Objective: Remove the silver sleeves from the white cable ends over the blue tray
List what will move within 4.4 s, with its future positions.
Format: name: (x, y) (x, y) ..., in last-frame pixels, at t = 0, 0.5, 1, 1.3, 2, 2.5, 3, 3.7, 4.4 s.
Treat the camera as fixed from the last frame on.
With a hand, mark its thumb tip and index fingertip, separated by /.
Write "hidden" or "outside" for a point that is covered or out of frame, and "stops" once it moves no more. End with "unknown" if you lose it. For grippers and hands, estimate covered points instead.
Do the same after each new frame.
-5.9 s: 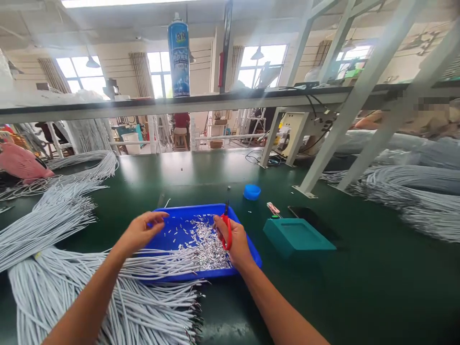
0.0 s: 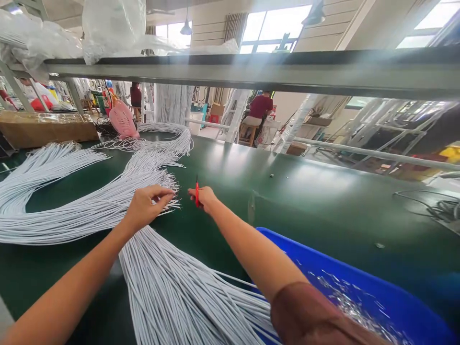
red-handled scissors: (197, 194) (193, 188) (189, 182) (190, 184) (191, 187) (188, 189) (191, 185) (188, 188) (194, 194)
left hand: (174, 197)/(176, 197) (174, 181)/(175, 181) unknown

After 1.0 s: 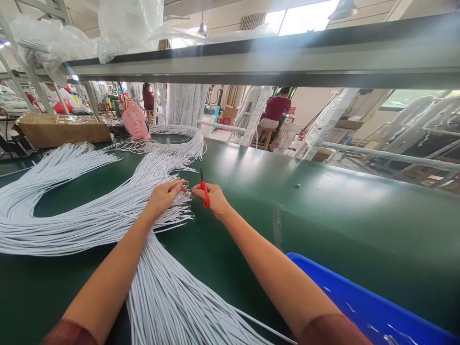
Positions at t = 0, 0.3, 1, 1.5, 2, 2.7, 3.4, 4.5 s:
red-handled scissors: (204, 191) (206, 194) (207, 198) (203, 198) (207, 195) (202, 198) (208, 204) (205, 203)
right hand: (193, 188)/(193, 193) (193, 192)/(194, 195) (194, 192)/(195, 199) (192, 194)/(192, 197) (195, 193)/(194, 194) (192, 197)/(191, 198) (210, 201)/(214, 203) (211, 198)/(210, 202)

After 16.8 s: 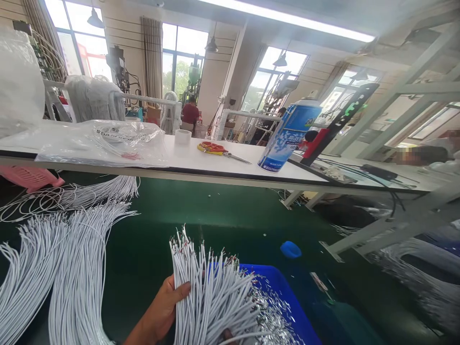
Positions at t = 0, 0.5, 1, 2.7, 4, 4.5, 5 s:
red-handled scissors: hidden hidden hidden hidden outside (298, 340) (246, 289)
bundle of white cables: (207, 302) (206, 299) (201, 295) (200, 287) hidden (203, 287) (202, 278)
left hand: (191, 283)/(198, 272) (190, 287)/(199, 274) (183, 268)/(184, 252) (187, 234)/(185, 232) unknown

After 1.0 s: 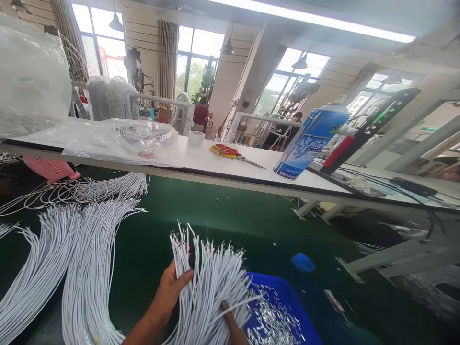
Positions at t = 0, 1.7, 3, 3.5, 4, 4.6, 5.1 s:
red-handled scissors: hidden hidden outside outside (253, 297) (218, 238) (217, 238)
bundle of white cables: (207, 297) (206, 289) hidden (209, 289) (209, 280) stops
left hand: (191, 268)/(192, 252) (195, 234)/(193, 232) unknown

